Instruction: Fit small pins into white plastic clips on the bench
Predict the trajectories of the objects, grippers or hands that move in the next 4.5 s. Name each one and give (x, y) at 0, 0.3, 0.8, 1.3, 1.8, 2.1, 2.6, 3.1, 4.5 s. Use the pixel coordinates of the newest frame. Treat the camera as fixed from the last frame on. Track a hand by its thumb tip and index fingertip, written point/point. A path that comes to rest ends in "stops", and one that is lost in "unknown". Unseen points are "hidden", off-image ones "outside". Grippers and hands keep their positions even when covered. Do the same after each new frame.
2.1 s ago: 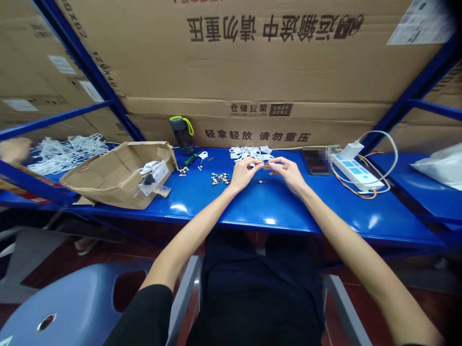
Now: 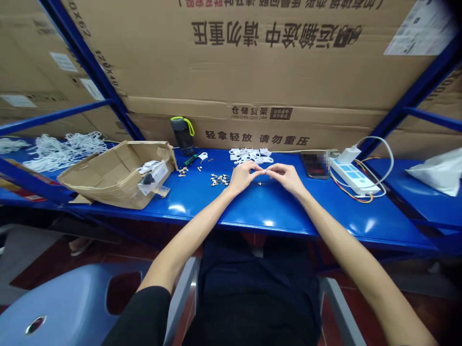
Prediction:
small metal pin: (264, 171) (266, 172) (262, 180) stops
small metal pin: hidden hidden hidden hidden hidden hidden hidden (253, 176) (265, 172)
left hand: (265, 172)/(263, 172) (264, 172)/(262, 173) (259, 179)/(259, 180) (253, 176)/(256, 178) (242, 170)/(245, 169) (244, 171)/(242, 170) (247, 172)/(246, 175) (251, 174)/(251, 176) (264, 174)/(263, 173)
right hand: (266, 172)/(266, 173) (267, 172)/(266, 174) (265, 180)/(263, 181) (264, 180)/(262, 182) (276, 170)/(272, 171) (280, 174)/(279, 174) (281, 175)/(281, 176) (281, 175)/(280, 175) (267, 172)/(266, 175)

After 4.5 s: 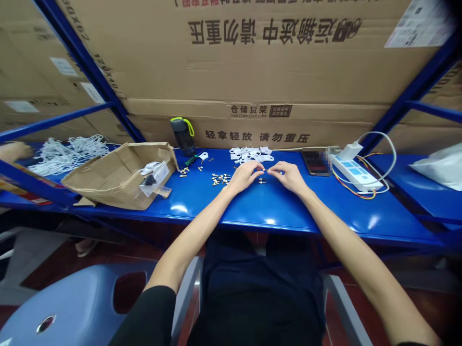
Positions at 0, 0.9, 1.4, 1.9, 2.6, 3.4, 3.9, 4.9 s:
tiny white fitting: hidden hidden (283, 173) (281, 186) (280, 186) (279, 187) (276, 181) (269, 172)
right hand: (268, 171)/(267, 173) (281, 173)/(280, 173) (285, 173)/(282, 174) (278, 170)/(277, 173) (280, 185)/(278, 182) (280, 190)/(276, 185) (275, 182)/(275, 182) (269, 173)/(268, 172)

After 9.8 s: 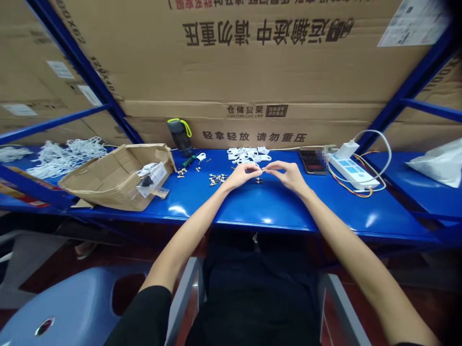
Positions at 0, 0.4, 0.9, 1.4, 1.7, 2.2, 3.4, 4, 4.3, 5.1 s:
left hand: (264, 172)/(263, 174) (264, 174)/(263, 175) (263, 169)/(261, 170) (264, 171)/(261, 173) (263, 171)/(261, 171) (258, 173)/(257, 174) (225, 165)/(230, 164) (230, 168)/(234, 167) (232, 169)/(235, 169) (242, 170)/(242, 173)
right hand: (267, 171)/(265, 171) (267, 173)/(265, 173) (266, 168)/(264, 168) (264, 171)/(263, 172) (264, 170)/(262, 172) (263, 173)/(261, 175) (278, 166)/(273, 165) (283, 164)/(277, 163) (282, 165)/(277, 164) unknown

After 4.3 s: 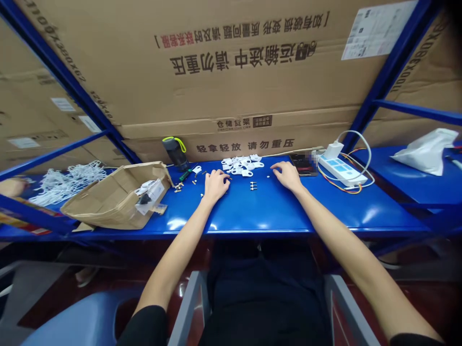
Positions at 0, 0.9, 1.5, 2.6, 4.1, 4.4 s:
small metal pin: (231, 179) (237, 179) (238, 179) (255, 172) stops
tiny white fitting: (268, 176) (268, 176) (268, 176) (257, 173) stops
left hand: (228, 179)/(230, 179) (237, 179)/(238, 182) (237, 179)/(237, 180) (253, 173)/(253, 174) stops

